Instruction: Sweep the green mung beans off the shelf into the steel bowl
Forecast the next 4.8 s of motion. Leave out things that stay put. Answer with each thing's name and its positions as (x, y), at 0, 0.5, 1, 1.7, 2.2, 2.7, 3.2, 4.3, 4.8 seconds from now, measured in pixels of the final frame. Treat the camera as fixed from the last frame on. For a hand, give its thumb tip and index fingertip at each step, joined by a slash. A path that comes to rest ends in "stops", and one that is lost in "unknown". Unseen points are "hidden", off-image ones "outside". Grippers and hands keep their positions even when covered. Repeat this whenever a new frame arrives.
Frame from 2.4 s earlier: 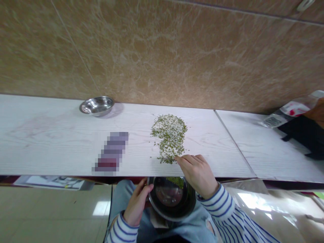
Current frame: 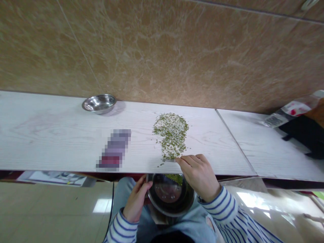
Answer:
large steel bowl: (170, 193) (170, 193) (170, 193) (170, 193) (170, 193) (165, 194) (164, 195) (168, 195) (171, 195)
small metal knife: (170, 161) (170, 162) (172, 162) (172, 163) (171, 162) (166, 164) (163, 173) (178, 154) (181, 159)
left hand: (152, 181)/(150, 174) (152, 181)/(150, 174) (152, 181)/(149, 174) (152, 181)/(150, 174) (152, 181)/(149, 174) (147, 184)/(145, 175) (145, 185)/(144, 175) (149, 184)/(148, 175) (151, 182)/(149, 174)
right hand: (180, 163)/(176, 161) (181, 166)/(177, 163) (182, 166)/(177, 163) (182, 167)/(177, 165) (180, 168)/(176, 164) (176, 168)/(171, 166) (176, 174)/(170, 174) (185, 159)/(181, 156) (190, 164)/(186, 161)

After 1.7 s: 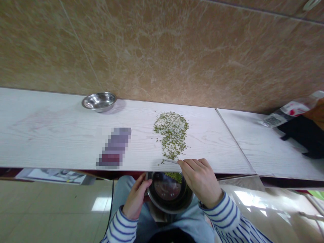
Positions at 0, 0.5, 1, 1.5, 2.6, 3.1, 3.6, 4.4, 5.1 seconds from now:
large steel bowl: (170, 191) (170, 191) (166, 192) (164, 193) (168, 193) (171, 193) (172, 193) (175, 195) (175, 195)
small metal knife: (172, 161) (172, 161) (167, 162) (164, 171) (178, 153) (181, 158) (181, 160) (189, 164) (187, 170)
left hand: (152, 179)/(150, 172) (152, 180)/(149, 172) (147, 182)/(146, 173) (145, 183)/(144, 173) (149, 182)/(148, 174) (151, 180)/(149, 173) (152, 181)/(151, 174) (156, 182)/(154, 175) (158, 182)/(155, 174)
right hand: (182, 166)/(178, 163) (181, 166)/(176, 163) (176, 167)/(172, 164) (176, 173)/(171, 172) (185, 158)/(181, 155) (191, 163)/(186, 160) (191, 166)/(186, 162) (199, 172)/(194, 168) (199, 178)/(193, 175)

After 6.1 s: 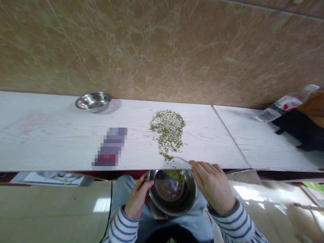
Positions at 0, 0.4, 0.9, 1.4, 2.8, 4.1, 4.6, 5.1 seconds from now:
small metal knife: (183, 160) (180, 161) (178, 161) (177, 162) (175, 162) (175, 161) (172, 158) (169, 161)
right hand: (194, 167)/(189, 163) (191, 167)/(186, 164) (188, 168)/(183, 164) (187, 168)/(182, 165) (185, 168)/(180, 164) (185, 166)/(180, 162) (180, 164)/(175, 161) (178, 164)/(174, 162)

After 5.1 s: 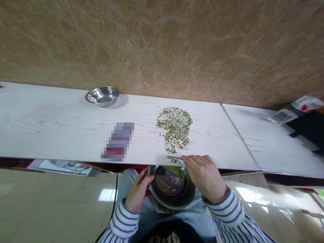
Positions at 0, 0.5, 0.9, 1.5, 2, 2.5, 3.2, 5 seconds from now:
small metal knife: (175, 158) (175, 165) (178, 165) (189, 158) (173, 152) (174, 140) (176, 140) (159, 127)
left hand: (154, 175)/(153, 168) (151, 179)/(151, 170) (149, 184)/(150, 173) (151, 182)/(151, 174) (151, 180)/(150, 172) (152, 176)/(151, 169) (152, 173)/(150, 167) unknown
right hand: (185, 162)/(180, 159) (186, 168)/(181, 167) (190, 170)/(185, 168) (201, 166)/(194, 161) (181, 157)/(177, 154) (183, 145)/(179, 143) (184, 145)/(180, 143) (166, 130)/(164, 130)

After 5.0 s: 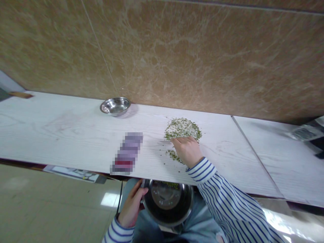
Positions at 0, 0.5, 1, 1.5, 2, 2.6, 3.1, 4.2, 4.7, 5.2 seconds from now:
small metal knife: (168, 140) (168, 152) (168, 156) (177, 153) (177, 158) (176, 161) (180, 158) (175, 159) stops
right hand: (175, 143)/(172, 143) (177, 151)/(175, 153) (180, 155)/(175, 157) (187, 159)/(183, 157) (186, 165)/(182, 162) (184, 168)/(179, 164) (189, 163)/(185, 160) (184, 165)/(179, 161) stops

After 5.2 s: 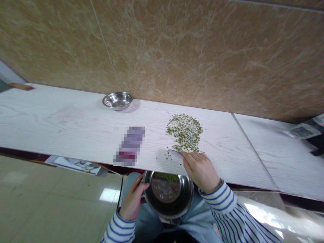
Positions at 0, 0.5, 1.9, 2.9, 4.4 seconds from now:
small metal knife: (176, 153) (176, 154) (176, 152) (183, 157) (179, 150)
right hand: (186, 158)/(182, 155) (185, 159)/(181, 157) (184, 156)/(180, 153) (193, 162)/(189, 159) (186, 155)/(182, 153)

